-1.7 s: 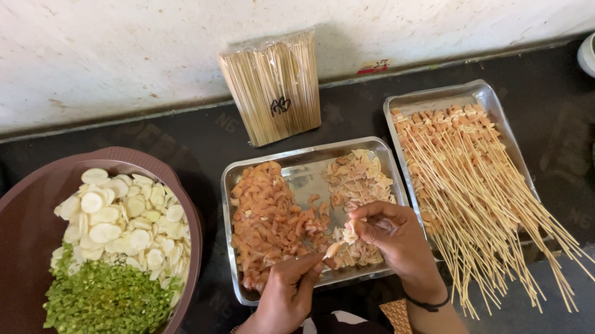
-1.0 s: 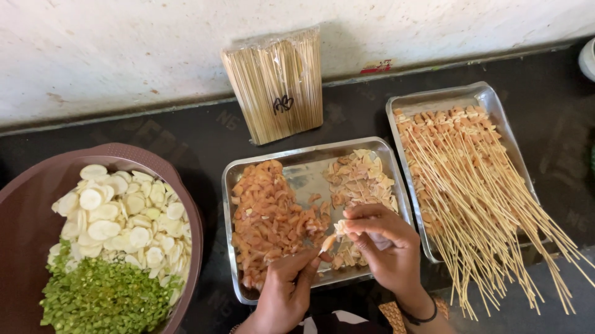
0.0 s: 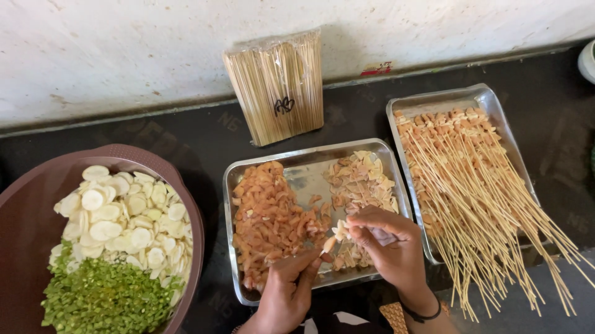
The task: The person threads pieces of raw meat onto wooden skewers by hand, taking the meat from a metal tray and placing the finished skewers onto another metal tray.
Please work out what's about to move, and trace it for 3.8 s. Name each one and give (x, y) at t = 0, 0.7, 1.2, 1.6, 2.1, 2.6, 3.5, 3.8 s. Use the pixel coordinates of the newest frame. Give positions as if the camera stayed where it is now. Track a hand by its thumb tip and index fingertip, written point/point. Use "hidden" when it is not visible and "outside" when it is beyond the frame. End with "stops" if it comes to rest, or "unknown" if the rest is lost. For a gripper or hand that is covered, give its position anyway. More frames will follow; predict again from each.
wooden skewer with meat: (326, 249) (328, 249) (328, 252) (323, 247) (315, 237) (318, 240) (323, 242) (323, 246)
pale meat piece: (341, 230) (341, 232) (339, 236) (332, 232) (324, 215) (327, 215) (330, 217) (329, 225)
left hand: (318, 260)/(327, 253) (320, 261)/(329, 259) (320, 263)/(328, 257) (317, 260)/(325, 255) (314, 252)/(316, 236) (318, 254)/(318, 241) (320, 259)/(319, 244) (322, 258)/(324, 254)
right hand: (353, 229)/(351, 222) (349, 226)/(349, 219) (345, 239)/(340, 235) (341, 231)/(332, 224) (325, 231)/(314, 227) (326, 231)/(316, 237) (339, 216)/(330, 206) (336, 221)/(325, 220)

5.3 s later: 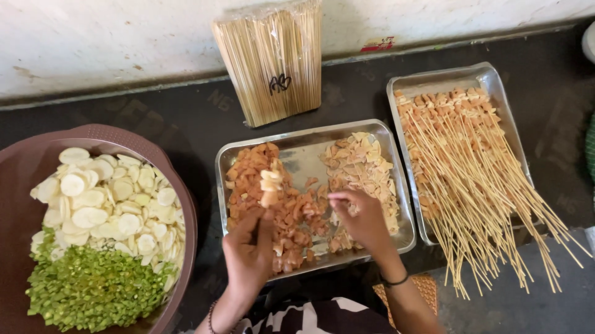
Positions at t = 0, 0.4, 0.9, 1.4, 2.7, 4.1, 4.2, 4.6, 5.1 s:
wooden skewer with meat: (268, 202) (271, 204) (282, 212) (284, 214) (310, 227) stops
pale meat piece: (271, 181) (275, 184) (288, 193) (291, 195) (323, 211) (322, 213) stops
pink meat piece: hidden hidden hidden hidden (336, 188) (332, 198) stops
left hand: (273, 216)/(281, 215) (272, 218)/(277, 213) (281, 224)/(284, 222) (284, 225)/(287, 223) (306, 239)/(307, 230) (307, 242)/(310, 237) (308, 241)/(311, 236) (309, 243)/(312, 241) (306, 241)/(304, 228)
right hand: (331, 201)/(328, 197) (301, 213)/(298, 205) (320, 199)/(312, 192) (292, 216)/(287, 202) (346, 181)/(341, 182) (336, 201)/(331, 195) (335, 204)/(331, 194) (333, 210)/(329, 202) (343, 204)/(334, 195)

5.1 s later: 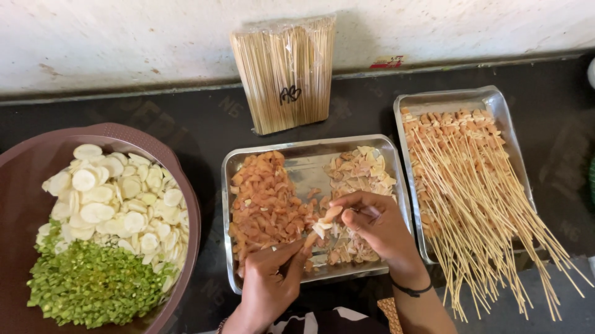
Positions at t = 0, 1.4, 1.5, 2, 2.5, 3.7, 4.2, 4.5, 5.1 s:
wooden skewer with meat: (310, 241) (311, 226) (312, 222) (316, 218) (319, 220) (321, 225) stops
pale meat piece: (321, 227) (322, 210) (322, 207) (325, 203) (332, 202) (330, 210) (328, 214) stops
pink meat piece: (332, 213) (335, 199) (333, 195) (334, 190) (341, 192) (341, 195) (340, 197) (343, 200) (338, 201)
left hand: (305, 251)/(305, 238) (305, 243)/(306, 227) (305, 243)/(307, 225) (307, 240)/(306, 242) (312, 243)/(313, 235) (313, 243)/(314, 233) (315, 246)/(317, 234) stops
right hand: (344, 216)/(335, 207) (328, 213)/(313, 211) (327, 211)/(313, 205) (317, 217)/(306, 217) (329, 212)/(315, 210) (345, 201)/(330, 197) (342, 205)/(327, 203) (353, 196)/(329, 189) (346, 197)/(334, 209)

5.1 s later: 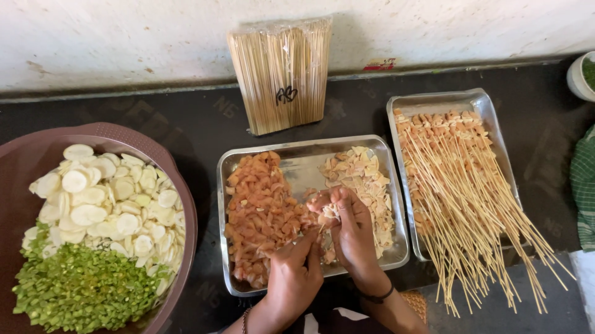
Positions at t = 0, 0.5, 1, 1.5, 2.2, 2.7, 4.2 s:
wooden skewer with meat: (322, 225) (318, 219) (317, 217) (302, 191) (439, 142) (439, 146) hidden
pale meat piece: (330, 212) (327, 203) (326, 202) (306, 177) (428, 113) hidden hidden
pink meat piece: (336, 197) (335, 190) (334, 188) (310, 161) (422, 95) hidden hidden
left hand: (317, 242)/(317, 231) (311, 239)/(313, 226) (311, 239)/(312, 224) (301, 206)/(307, 204) (324, 197)/(316, 167) (334, 188)/(321, 161) (225, 179)/(249, 186)
right hand: (344, 193)/(332, 205) (333, 204)/(313, 203) (326, 207)/(310, 205) (334, 210)/(322, 206) (444, 172)/(445, 161) (441, 149)/(437, 137) (319, 211)/(317, 208)

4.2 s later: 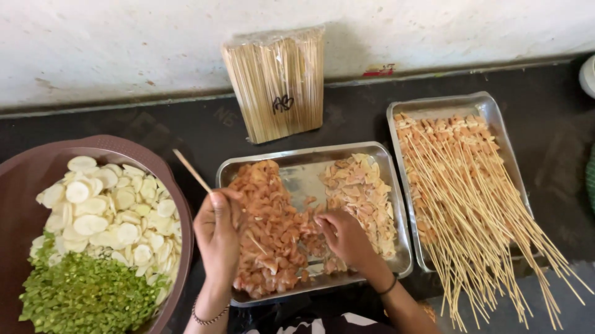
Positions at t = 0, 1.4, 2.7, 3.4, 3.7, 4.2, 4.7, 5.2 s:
wooden skewer: (216, 197) (288, 226) (303, 238) (306, 237) stops
pink meat piece: hidden (328, 201) (324, 205) (328, 205) (328, 208) stops
left hand: (218, 195)/(242, 202) (289, 230)/(287, 240) (303, 241)/(308, 260) (305, 243)/(310, 262) (306, 243)/(312, 263) (308, 244)/(315, 264) (310, 243)/(317, 252) (304, 242)/(310, 255)
right hand: (317, 223)/(315, 220) (336, 206)/(328, 196) (332, 208)/(323, 204) (338, 208)/(333, 192) (337, 209)/(331, 199) (333, 209)/(327, 192) (335, 210)/(326, 215) (341, 209)/(314, 197)

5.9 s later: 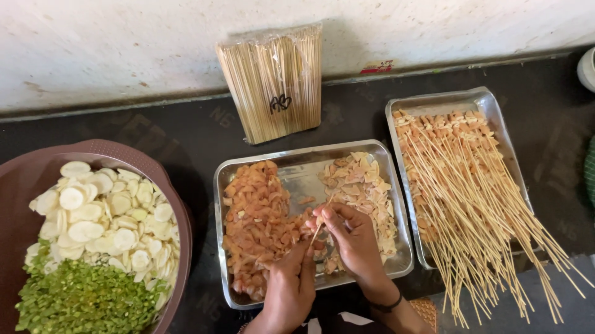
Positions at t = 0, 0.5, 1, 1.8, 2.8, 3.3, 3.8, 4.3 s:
wooden skewer: (311, 241) (307, 237) (289, 228) (291, 228) (315, 248) (315, 251) stops
pink meat piece: (320, 219) (315, 216) (295, 206) (297, 209) (326, 231) (328, 234) stops
left hand: (311, 251)/(317, 248) (308, 248)/(317, 247) (292, 238)/(299, 243) (291, 241)/(299, 240) (309, 258)/(318, 257) (310, 260)/(319, 263) stops
right hand: (327, 213)/(315, 215) (340, 202)/(322, 193) (352, 208)/(349, 201) (321, 195)/(318, 198) (357, 208)/(350, 197) (354, 211)/(346, 202) (356, 215)/(350, 207) (355, 215)/(351, 208)

